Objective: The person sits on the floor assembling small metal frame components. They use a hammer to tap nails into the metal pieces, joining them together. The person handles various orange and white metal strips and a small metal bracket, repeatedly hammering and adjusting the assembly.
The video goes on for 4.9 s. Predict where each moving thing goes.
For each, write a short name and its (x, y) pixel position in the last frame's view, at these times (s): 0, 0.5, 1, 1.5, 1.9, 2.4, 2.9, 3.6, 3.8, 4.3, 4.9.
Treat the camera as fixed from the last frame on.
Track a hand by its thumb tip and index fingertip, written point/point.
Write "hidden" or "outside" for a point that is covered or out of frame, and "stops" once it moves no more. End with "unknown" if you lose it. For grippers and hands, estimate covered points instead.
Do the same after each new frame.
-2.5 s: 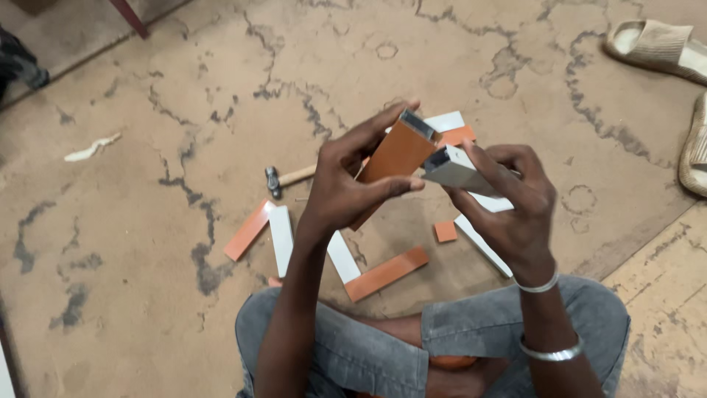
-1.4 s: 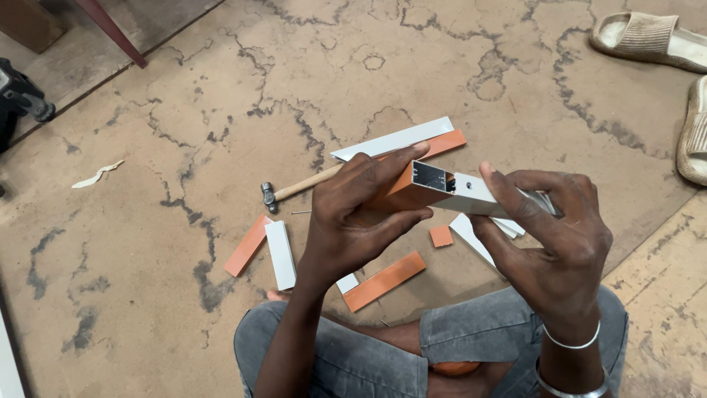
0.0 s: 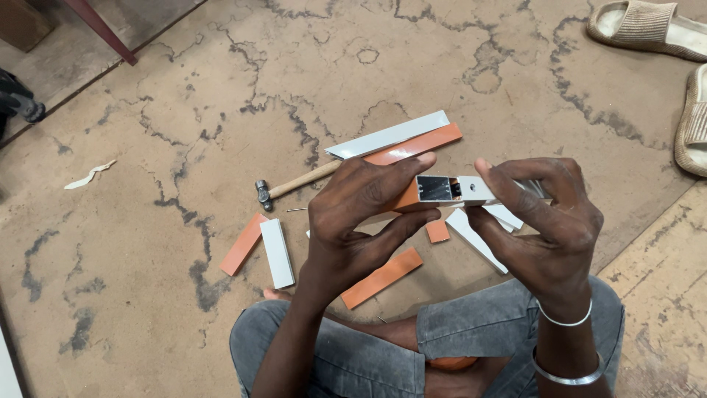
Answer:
orange rectangular metal tube: (407, 197) (405, 198) (404, 198) (405, 197) (402, 197) (401, 197) (405, 189) (363, 195) (370, 203) (379, 211) (377, 213)
white metal tube with drilled holes: (495, 190) (494, 191) (493, 192) (495, 190) (491, 189) (491, 191) (488, 190) (491, 193) (488, 190) (480, 199) (482, 207)
left hand: (436, 224)/(421, 162) (438, 225)/(424, 164) (437, 225)/(421, 163) (438, 221)/(427, 159) (435, 220)/(423, 158) (434, 218)/(421, 149) (439, 216)/(419, 141) (396, 193)/(400, 150) (399, 201)/(410, 165) (397, 211)/(416, 187) (396, 212)/(413, 190)
right hand: (470, 210)/(483, 165) (470, 208)/(483, 166) (474, 213)/(485, 169) (475, 208)/(486, 162) (466, 209)/(477, 163) (463, 211)/(474, 160) (461, 209)/(473, 154) (478, 204)/(485, 172) (477, 200)/(485, 169) (472, 209)/(476, 184) (474, 229)/(478, 203)

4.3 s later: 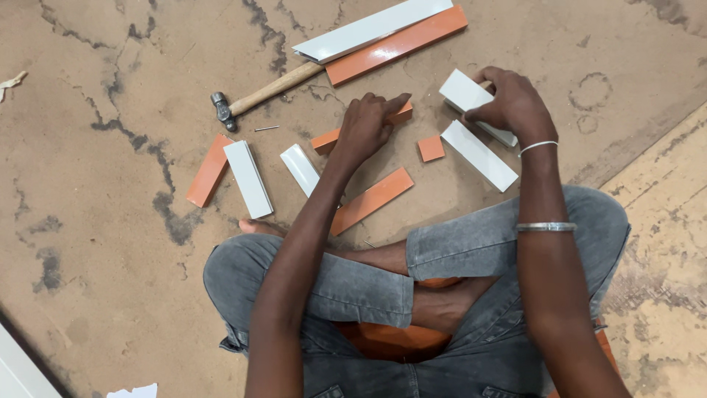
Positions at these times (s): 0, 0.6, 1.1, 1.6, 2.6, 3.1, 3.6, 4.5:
white metal tube with drilled holes: (482, 107) (484, 119) (524, 168) stops
small orange metal bracket: (431, 148) (431, 148) (429, 147) (404, 110) (396, 104) (395, 104) (394, 106) (379, 119)
left hand: (383, 125)/(407, 95) (382, 126)/(403, 98) (390, 131)/(398, 104) (404, 124)/(406, 88) (392, 119)/(393, 95) (392, 120)/(391, 96) (389, 124)/(385, 94) (379, 131)/(363, 108)
right hand: (471, 120)/(479, 87) (471, 146)/(479, 114) (435, 158)/(435, 143) (410, 118)/(411, 101) (415, 120)/(410, 101) (414, 123)/(410, 103) (421, 119)/(414, 99) (420, 113)/(415, 92)

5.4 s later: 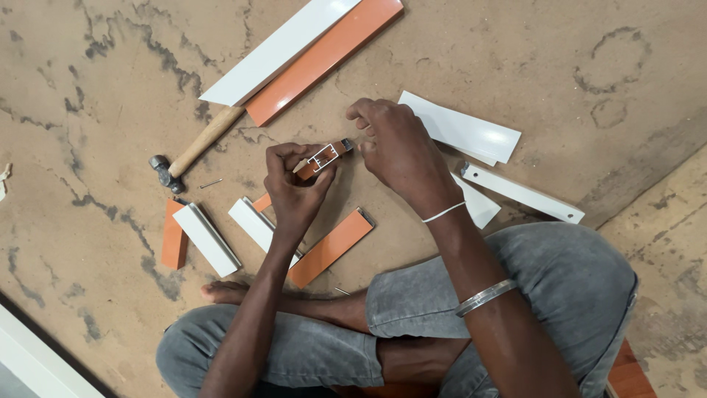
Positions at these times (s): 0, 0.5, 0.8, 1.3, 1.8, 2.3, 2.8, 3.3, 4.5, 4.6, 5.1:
orange rectangular metal tube: (305, 174) (301, 175) (294, 177) (309, 199) (352, 173) (314, 157) (322, 147) (322, 157) (326, 147) stops
small orange metal bracket: (324, 158) (322, 158) (319, 157) (349, 174) (392, 152) (345, 131) (352, 115) (354, 124) (357, 114) (357, 114) (352, 117)
thin steel nail: (211, 182) (211, 182) (211, 182) (211, 182) (211, 182) (235, 177) (268, 170) (316, 159) (315, 152) stops
left hand: (334, 165)/(301, 149) (332, 163)/(300, 149) (327, 165)/(295, 150) (351, 184)/(322, 167) (386, 159)/(362, 142) (350, 142)/(315, 125) (356, 123)/(319, 114) (361, 133)/(322, 123) (368, 121)/(325, 115) stops
right hand: (368, 145)/(355, 113) (364, 151)/(352, 118) (361, 151)/(351, 119) (396, 139)/(393, 126) (236, 201)/(230, 185) (233, 166)/(233, 153) (225, 174)/(198, 160) (331, 146)/(315, 138) (330, 141)/(314, 134) stops

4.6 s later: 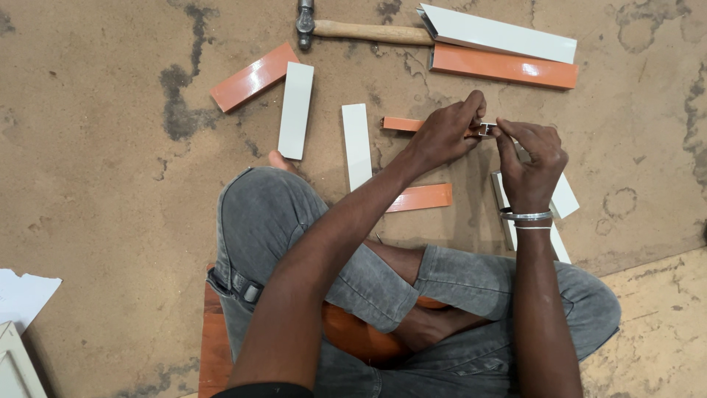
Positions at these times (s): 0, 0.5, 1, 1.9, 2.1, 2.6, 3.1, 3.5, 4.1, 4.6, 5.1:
wooden-handled ball-peen hammer: (369, 32) (369, 32) (369, 32) (369, 32) (369, 32) (369, 32) (391, 7) (597, 58) (520, 189) (499, 185) (664, 264)
long white mitred metal profile: (499, 35) (499, 35) (499, 35) (509, 27) (549, 5) (649, 87) stops
right hand: (496, 132)/(501, 120) (489, 132)/(493, 121) (507, 141)/(500, 123) (514, 60)/(524, 19) (550, 40)/(564, 11) (498, 31)/(507, 6) (425, 23)/(438, 1) (568, 126)/(590, 135) (496, 236)/(502, 245) (479, 229)/(492, 236) (546, 282)/(534, 277)

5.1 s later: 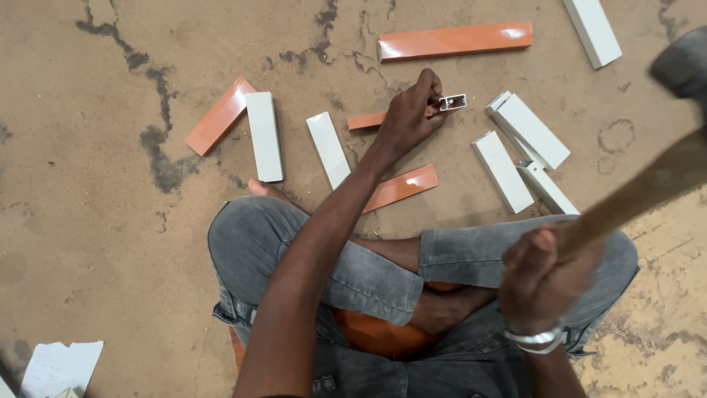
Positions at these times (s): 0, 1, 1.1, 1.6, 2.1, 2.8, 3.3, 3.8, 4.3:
small orange metal bracket: (453, 103) (445, 103) (446, 102) (443, 104) (441, 102) (440, 103) (441, 107) (433, 118) (496, 78)
wooden-handled ball-peen hammer: (652, 186) (480, 148) (487, 144) (496, 143) (491, 144) (498, 126) (482, 125) stops
left hand: (445, 112)/(437, 88) (440, 113)/(429, 89) (440, 114)/(429, 90) (435, 117)/(426, 91) (440, 111)/(424, 91) (434, 114)/(428, 86) (431, 119)/(430, 89) (421, 114)/(419, 89) (416, 114)/(417, 89)
right hand: (542, 236)/(534, 233) (468, 202)/(478, 206) (471, 200)/(481, 209) (478, 190)/(477, 206) (473, 190)/(472, 205) (481, 169)/(486, 179) (445, 134)/(458, 92) (442, 125)/(435, 112) (497, 81)/(507, 67)

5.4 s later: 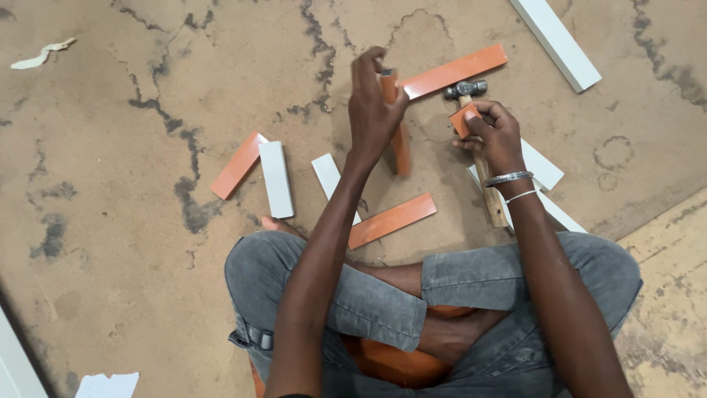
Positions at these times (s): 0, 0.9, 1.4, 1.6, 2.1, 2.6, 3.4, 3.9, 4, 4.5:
orange rectangular metal tube: (394, 124) (390, 142) (392, 133) (393, 134) (391, 130) (388, 128) (392, 129) (391, 128) (390, 128) (384, 130)
small orange metal bracket: (466, 121) (456, 122) (452, 120) (447, 123) (432, 125) stops
thin steel nail: hidden hidden (450, 117) (444, 119) (429, 123) (424, 125) stops
left hand: (397, 91)/(381, 56) (370, 128)/(349, 131) (387, 115)/(360, 105) (420, 138)/(417, 90) (427, 133)/(431, 108) (427, 137)/(423, 111) (429, 138)/(423, 111) (430, 137)/(424, 110) (428, 137)/(421, 110) (424, 136)/(414, 110)
right hand: (470, 112)/(467, 109) (458, 121)/(460, 109) (451, 131)/(453, 112) (449, 134)/(446, 112) (449, 135)/(447, 114) (465, 128)/(460, 112) (467, 126)/(464, 108) (468, 126)/(463, 109) (466, 125)/(465, 109) (470, 147)/(486, 133)

